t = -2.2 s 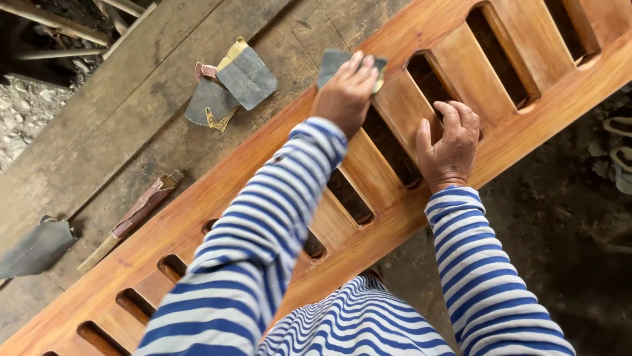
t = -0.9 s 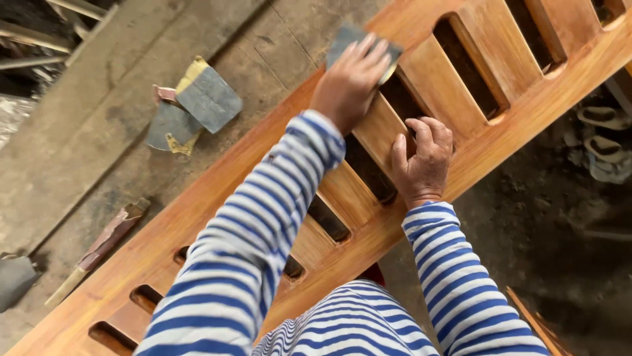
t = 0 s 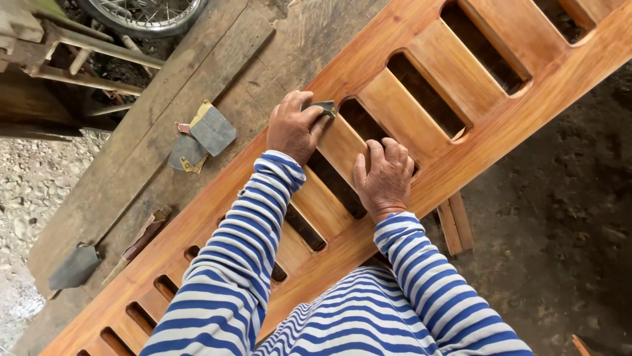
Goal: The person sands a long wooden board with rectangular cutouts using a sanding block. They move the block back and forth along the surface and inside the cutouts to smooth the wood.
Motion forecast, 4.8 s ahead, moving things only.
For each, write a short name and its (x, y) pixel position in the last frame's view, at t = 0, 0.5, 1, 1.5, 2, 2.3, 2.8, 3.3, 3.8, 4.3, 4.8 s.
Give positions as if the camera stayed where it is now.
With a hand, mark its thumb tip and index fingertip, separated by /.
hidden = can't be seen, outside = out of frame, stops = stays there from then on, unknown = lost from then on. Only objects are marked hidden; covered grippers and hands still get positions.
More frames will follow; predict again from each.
folded gray sandpaper with yellow backing: (321, 109) (316, 105) (337, 102) (332, 107) (341, 100) (335, 101) (337, 93) (333, 104) (342, 97) (299, 107) (294, 97)
left hand: (329, 117)/(321, 112) (328, 108)/(319, 110) (348, 102)/(338, 104) (339, 110)/(331, 106) (348, 101)/(343, 101) (345, 101)/(335, 100) (348, 93)/(339, 95) (341, 101)/(330, 104) (350, 99)/(339, 99) (307, 115)/(298, 116) (322, 107)/(318, 102)

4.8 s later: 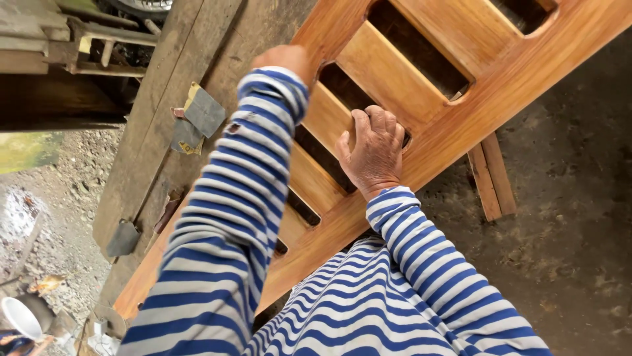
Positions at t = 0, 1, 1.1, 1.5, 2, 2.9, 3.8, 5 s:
folded gray sandpaper with yellow backing: (269, 68) (252, 46) (287, 55) (316, 71) (283, 128) (298, 223) (386, 179) (337, 43)
left hand: (301, 75)/(298, 69) (254, 53)/(249, 48) (288, 52)/(280, 57) (320, 65)/(308, 70) (285, 115)/(280, 116) (296, 208)/(300, 203) (367, 159)/(365, 152) (286, 152)/(264, 151)
right hand: (346, 135)/(356, 115) (350, 140)/(358, 115) (349, 141)/(358, 115) (348, 140)/(356, 117) (345, 140)/(351, 118) (328, 199)/(317, 190) (424, 142)/(394, 160) (327, 55)/(335, 23)

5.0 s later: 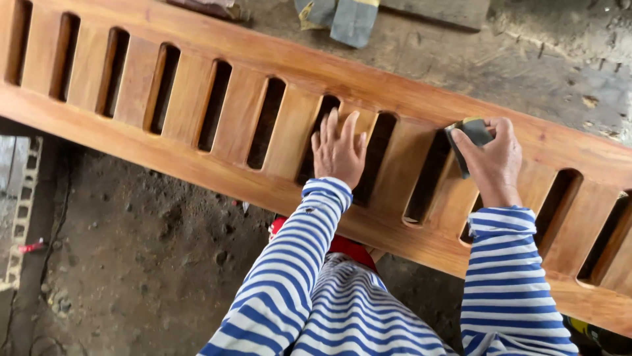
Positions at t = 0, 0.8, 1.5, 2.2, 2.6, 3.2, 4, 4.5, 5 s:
folded gray sandpaper with yellow backing: (469, 138) (473, 147) (446, 132) (425, 145) (454, 125) (502, 129) (461, 133) (461, 127) (454, 144)
right hand: (457, 134)/(484, 130) (469, 132)/(482, 140) (446, 122)/(457, 134) (429, 134)/(437, 147) (459, 113)/(467, 126) (502, 117)/(514, 119) (462, 124)/(471, 133) (462, 119)/(466, 127) (455, 135)/(460, 147)

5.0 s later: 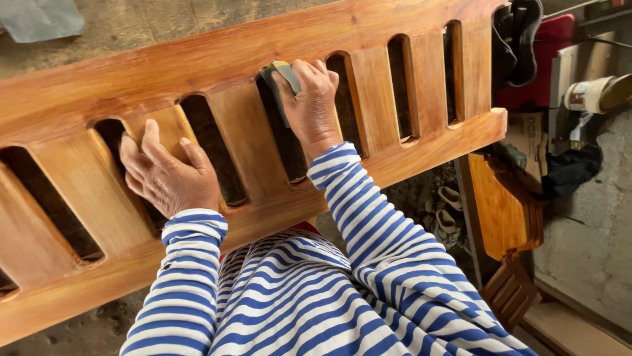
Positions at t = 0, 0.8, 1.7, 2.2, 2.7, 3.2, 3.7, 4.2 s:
folded gray sandpaper with yellow backing: (281, 84) (290, 81) (283, 70) (277, 87) (311, 79) (293, 77) (275, 94) (326, 105)
left hand: (183, 142)/(152, 123) (190, 144)/(165, 125) (184, 142)/(150, 123) stops
right hand: (276, 73)/(289, 84) (287, 75)/(295, 83) (281, 59)/(292, 56) (267, 70)/(291, 74) (296, 62)/(309, 58) (285, 63)/(302, 48) (264, 79)/(281, 69) (321, 85)/(334, 82)

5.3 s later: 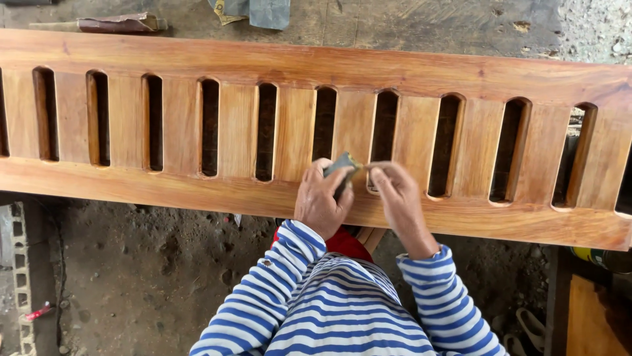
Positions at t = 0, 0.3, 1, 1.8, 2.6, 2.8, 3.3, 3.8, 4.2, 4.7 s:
folded gray sandpaper with yellow backing: (343, 171) (352, 104) (388, 82) (377, 92) (392, 95) (400, 108) (403, 83) (401, 103) (391, 137) (394, 113)
left hand: (350, 183)/(352, 168) (357, 121)/(363, 111) (386, 92)/(379, 85) (375, 102)/(367, 90) (390, 99)/(384, 89) (399, 114)/(390, 102) (404, 82)/(390, 80) (399, 107)/(389, 106) (395, 138)/(383, 132) (409, 122)/(397, 111)
right hand: (376, 169)/(367, 169) (416, 138)/(431, 120) (416, 142)/(434, 118) (419, 141)/(444, 117) (419, 141)/(440, 122) (418, 140)/(439, 121) (418, 140)/(438, 124) (418, 142)/(440, 123) stops

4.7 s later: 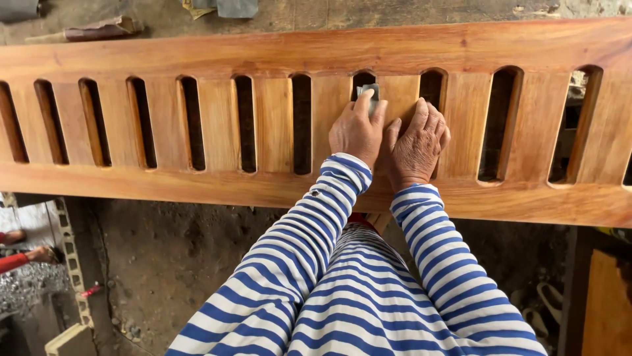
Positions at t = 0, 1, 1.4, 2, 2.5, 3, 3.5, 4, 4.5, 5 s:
folded gray sandpaper with yellow backing: (367, 96) (367, 86) (369, 89) (369, 83) (370, 81) (370, 104) (369, 114) (367, 130) (362, 102) (358, 158)
left hand: (383, 104)/(371, 93) (383, 105)/(376, 86) (384, 108)/(379, 86) (381, 102)/(378, 83) (385, 103)/(377, 81) (382, 119)/(375, 99) (378, 129)/(375, 108) (368, 148)/(371, 141) (350, 117)/(352, 124) (349, 165)/(352, 167)

